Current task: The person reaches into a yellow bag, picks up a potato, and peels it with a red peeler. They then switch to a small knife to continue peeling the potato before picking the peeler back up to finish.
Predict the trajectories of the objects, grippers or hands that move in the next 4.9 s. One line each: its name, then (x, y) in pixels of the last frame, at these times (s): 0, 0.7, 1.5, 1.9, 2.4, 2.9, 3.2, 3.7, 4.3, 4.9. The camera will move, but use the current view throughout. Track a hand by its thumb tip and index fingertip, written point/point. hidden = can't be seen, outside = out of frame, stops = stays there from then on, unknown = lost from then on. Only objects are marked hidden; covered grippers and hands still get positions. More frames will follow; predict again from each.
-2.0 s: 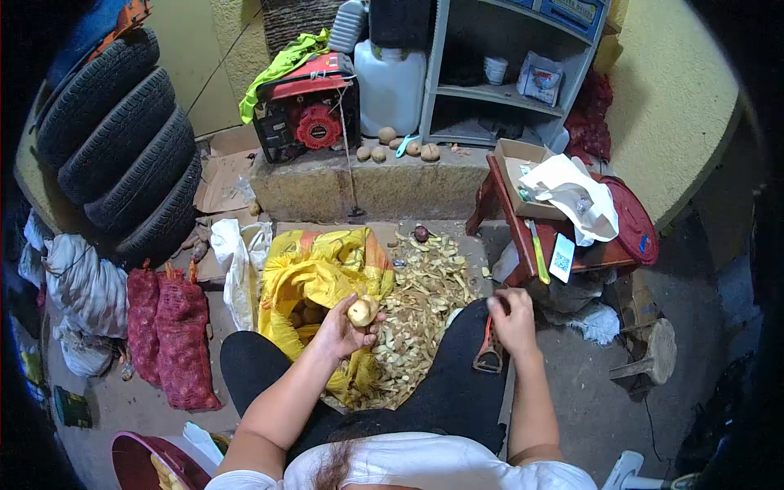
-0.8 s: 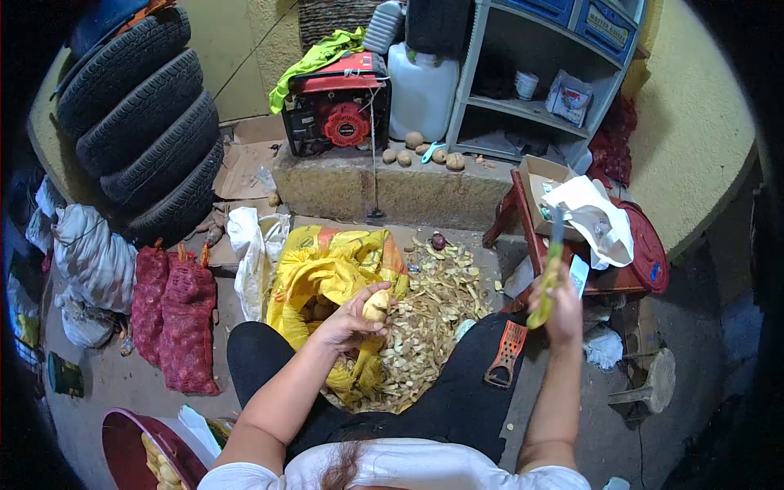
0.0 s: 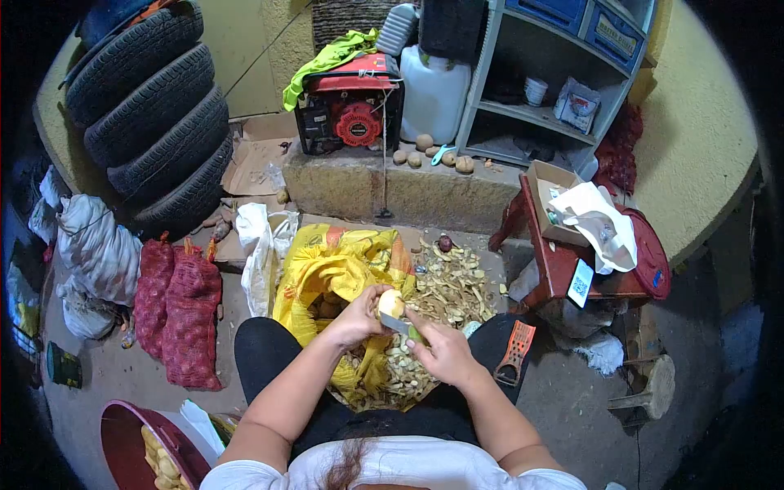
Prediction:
knife with yellow-green handle: (405, 330) (419, 318) (409, 325) (413, 319) (441, 347) (409, 332) (410, 331) (411, 328) (417, 324) (410, 325)
left hand: (394, 333)/(395, 290) (400, 337)/(405, 298) (400, 334)/(401, 297) (402, 336)/(402, 296) (393, 330)/(402, 296) (401, 339)/(407, 299) (403, 339)/(408, 298) (403, 327)/(405, 296) (404, 337)/(410, 303) (405, 337)/(410, 306)
right hand: (413, 344)/(411, 310) (422, 331)/(419, 300) (415, 335)/(412, 309) (415, 329)/(415, 308) (430, 314)/(427, 298) (406, 339)/(410, 300) (408, 337)/(412, 297) (413, 333)/(413, 310) (417, 327)/(420, 328) (406, 328)/(404, 339)

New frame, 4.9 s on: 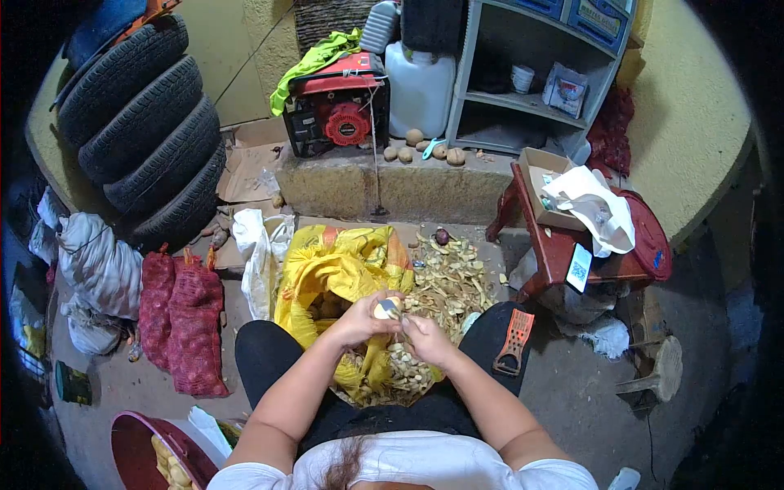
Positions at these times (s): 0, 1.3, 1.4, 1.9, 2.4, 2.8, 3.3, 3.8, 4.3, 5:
small round peeled potato: (387, 310) (377, 298) (377, 296) (378, 303) stops
left hand: (400, 330)/(404, 299) (357, 283)/(383, 281) (356, 283)/(382, 281) (360, 289)/(382, 286) (357, 284)/(382, 286) (361, 288)/(388, 289) (360, 286)/(384, 289) (365, 284)/(387, 293) (356, 278)/(382, 286) (363, 286)/(383, 289)
right hand: (401, 321)/(400, 333) (392, 331)/(395, 298) (392, 330)/(393, 296) (393, 325)/(389, 296) (402, 316)/(405, 318) (396, 320)/(402, 322) (392, 322)/(398, 326) (396, 318)/(392, 333) (411, 306)/(403, 307) (391, 328)/(388, 297)

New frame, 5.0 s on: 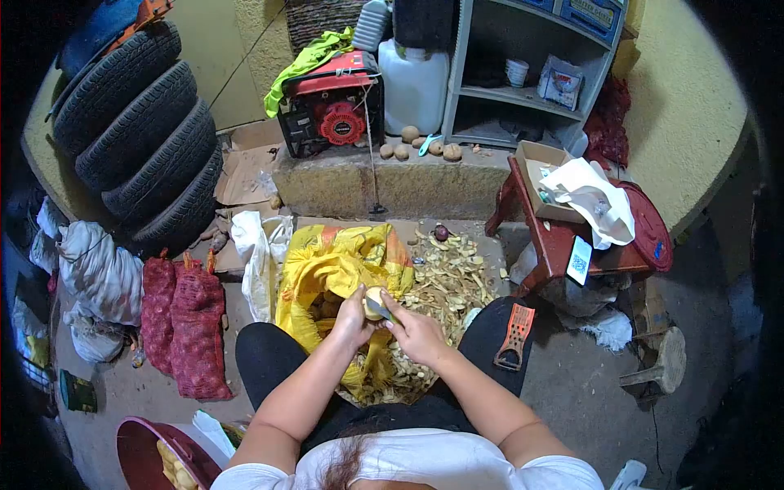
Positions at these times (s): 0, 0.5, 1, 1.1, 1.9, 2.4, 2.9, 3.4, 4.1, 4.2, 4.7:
small round peeled potato: (374, 303) (371, 302) (120, 400) hidden hidden hidden hidden hidden hidden hidden hidden
knife with yellow-green handle: (391, 316) (407, 310) (576, 266) (574, 285) (564, 261) (560, 249) stops
orange-red peeler: (514, 336) (514, 336) (514, 336) (514, 336) (514, 336) (508, 331) (465, 270) (468, 279) (459, 274) stops
yellow woven sack: (339, 295) (339, 295) (339, 295) (339, 295) (339, 295) (340, 292) (340, 273) (346, 280) (346, 279) (345, 283) (337, 287)
left hand: (361, 285)/(381, 287) (354, 287)/(372, 291) (125, 397)/(117, 395) (133, 449)/(127, 451) (167, 324)/(154, 310) (330, 322)/(327, 319) (324, 276)/(316, 275) (343, 266)/(336, 267) (354, 281)/(349, 283) (351, 286)/(347, 288) (330, 305)/(343, 290)
right hand: (391, 326)/(386, 295) (406, 305)/(395, 298) (568, 236)/(566, 244) (560, 245)/(562, 252) (555, 233)/(561, 228) (505, 315)/(521, 296) (466, 242)/(458, 239) (461, 252)/(454, 255) (460, 247)/(451, 254) (460, 251)/(451, 258) (462, 254)/(451, 252)

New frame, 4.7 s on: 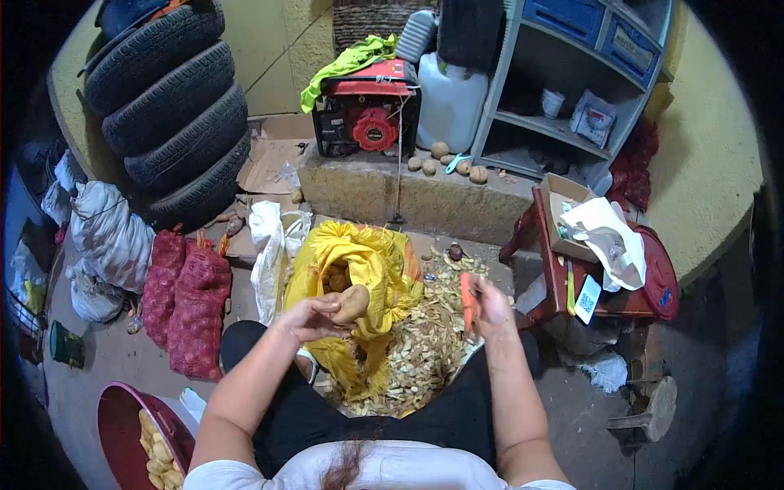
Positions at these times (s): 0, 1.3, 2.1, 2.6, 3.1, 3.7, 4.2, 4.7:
orange-red peeler: (467, 303) (412, 300) (425, 290) (427, 292) (446, 285) (429, 295) (416, 291) (415, 300)
large oval potato: (352, 304) (394, 328) (396, 321) (397, 326) (399, 326) (400, 326) (394, 321) (396, 327)
left hand: (342, 310)/(356, 296) (385, 301)/(402, 312) (386, 302)/(397, 311) (389, 308)/(399, 317) (391, 311)/(404, 317) (392, 311)/(404, 315) (382, 303)/(398, 309) (385, 306)/(399, 308)
right hand: (477, 279)/(466, 275) (410, 278)/(429, 273) (424, 274)/(440, 273) (429, 272)/(448, 268) (446, 265)/(459, 265) (431, 271)/(441, 270) (434, 275)/(432, 263) (417, 280)/(436, 275)

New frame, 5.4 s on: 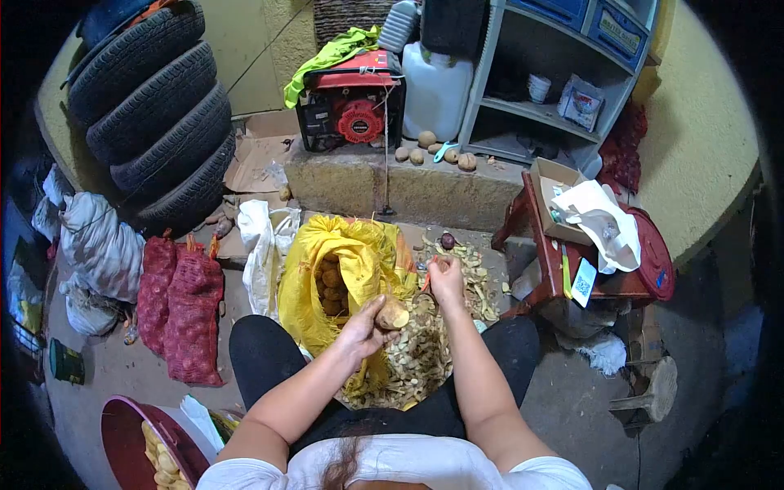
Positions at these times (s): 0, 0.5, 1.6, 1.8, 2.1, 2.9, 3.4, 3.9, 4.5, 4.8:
orange-red peeler: (429, 281) (410, 290) (419, 286) (434, 277) (441, 273) (405, 295) (420, 285) (437, 277) (404, 295) (426, 286)
large oval potato: (392, 315) (394, 321) (400, 328) (403, 331) (392, 319) (392, 327) (395, 327) (388, 316) (390, 322) (397, 325)
left hand: (380, 297)/(390, 300) (378, 300)/(399, 302) (393, 309)/(405, 314) (395, 310)/(406, 313) (382, 302)/(397, 305) (378, 302)/(401, 300) (382, 302)/(401, 308) (372, 296)/(395, 304) (377, 301)/(397, 307) (383, 301)/(399, 308)
right hand: (435, 258)/(437, 259) (408, 266)/(423, 261) (422, 264)/(428, 267) (438, 262)/(442, 266) (442, 253)/(449, 258) (404, 273)/(420, 266) (423, 264)/(434, 264) (443, 261)/(452, 264) (406, 272)/(420, 270) (430, 265)/(443, 266)

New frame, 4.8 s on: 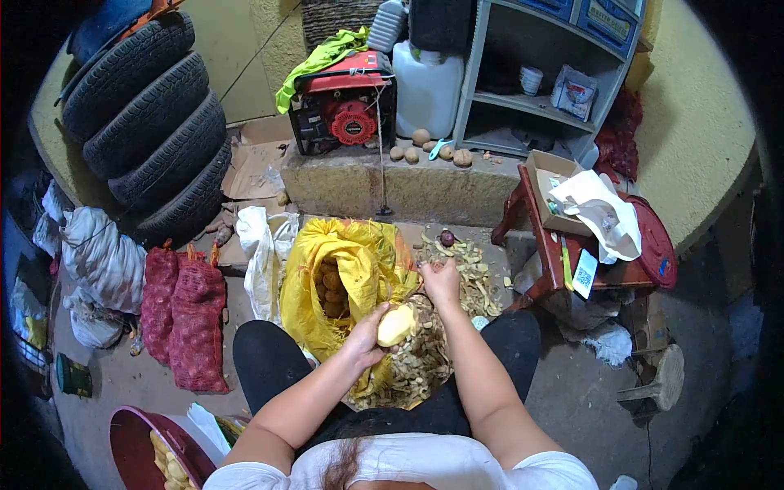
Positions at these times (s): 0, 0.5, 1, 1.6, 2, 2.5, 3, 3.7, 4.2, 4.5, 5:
orange-red peeler: (424, 284) (412, 280) (399, 293) (412, 286) (414, 288) (432, 275) (423, 280) (429, 280) (434, 272) (406, 293) (408, 290)
large oval potato: (396, 325) (385, 313) (388, 318) (395, 323) (396, 323) (393, 315) (398, 320) (393, 314) (391, 320) (387, 316) (394, 324)
left hand: (381, 301)/(397, 308) (372, 297)/(391, 300) (379, 301)/(395, 303) (385, 303)/(401, 313) (409, 348)/(412, 311) (401, 336)/(405, 310) (413, 341)/(405, 311) (406, 333)/(401, 309) (397, 321)/(398, 311) (375, 299)/(395, 302) (385, 304)/(404, 310)
right hand: (427, 263)/(441, 264) (417, 261)/(427, 261) (399, 272)/(416, 267) (416, 263)/(425, 266) (417, 264)/(428, 265) (437, 255)/(441, 260) (429, 257)/(439, 257) (428, 264)/(441, 267) (438, 254)/(450, 259) (404, 270)/(423, 266) (409, 269)/(424, 269)

